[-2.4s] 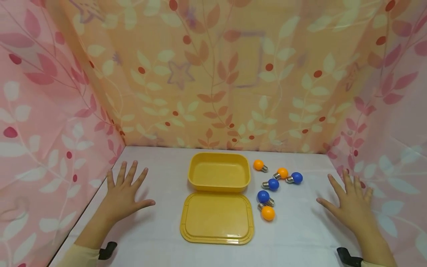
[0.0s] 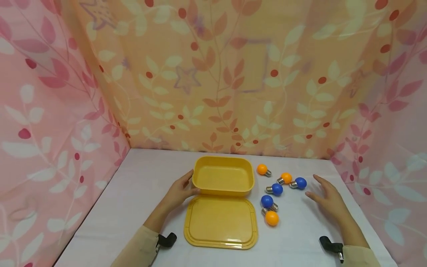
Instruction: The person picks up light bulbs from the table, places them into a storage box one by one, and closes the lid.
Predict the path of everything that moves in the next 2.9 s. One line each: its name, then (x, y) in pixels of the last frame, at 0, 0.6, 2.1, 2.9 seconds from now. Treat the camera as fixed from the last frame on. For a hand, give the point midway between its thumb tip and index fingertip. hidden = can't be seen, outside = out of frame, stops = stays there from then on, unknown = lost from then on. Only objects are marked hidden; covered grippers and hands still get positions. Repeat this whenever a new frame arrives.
blue light bulb: (300, 183) (300, 183) (305, 175) (276, 154)
right hand: (310, 184) (305, 183) (306, 175) (278, 154)

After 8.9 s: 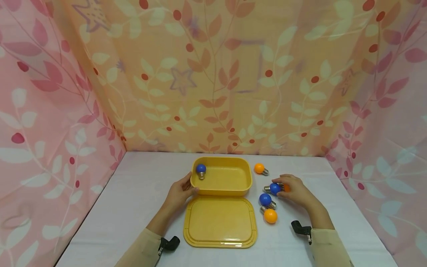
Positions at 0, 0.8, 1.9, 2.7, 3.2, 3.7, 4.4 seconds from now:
blue light bulb: (274, 188) (271, 182) (244, 167) (217, 168) (210, 176) (204, 182) (202, 182)
right hand: (274, 189) (272, 184) (245, 167) (218, 168) (209, 176) (202, 183) (203, 178)

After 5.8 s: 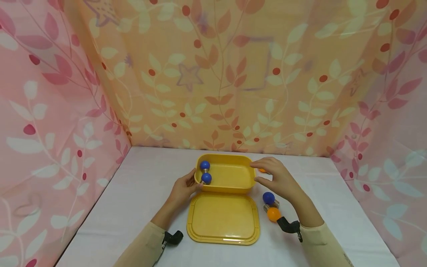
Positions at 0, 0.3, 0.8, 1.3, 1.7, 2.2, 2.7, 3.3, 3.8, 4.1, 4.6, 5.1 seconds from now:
orange light bulb: (291, 187) (291, 187) (291, 187) (291, 187) (291, 187) (292, 188) (292, 188) (292, 181) (285, 173) (277, 166) (260, 157) (242, 155)
right hand: (252, 174) (261, 176) (279, 172) (293, 176) (294, 181) (293, 187) (292, 187) (294, 181) (287, 172) (279, 166) (261, 156) (243, 154)

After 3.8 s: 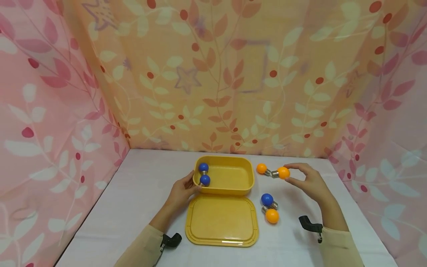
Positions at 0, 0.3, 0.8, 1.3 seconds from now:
orange light bulb: (282, 174) (274, 167) (257, 157) (239, 156)
right hand: (285, 173) (277, 167) (259, 157) (241, 155)

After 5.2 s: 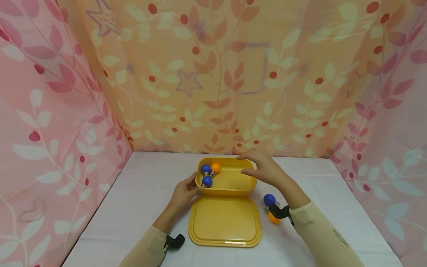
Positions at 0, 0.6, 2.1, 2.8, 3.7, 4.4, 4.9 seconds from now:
orange light bulb: (274, 217) (274, 217) (274, 216) (272, 214) (255, 182) (230, 170) (223, 169)
right hand: (238, 166) (263, 187) (273, 219) (272, 216) (254, 185) (230, 170) (222, 169)

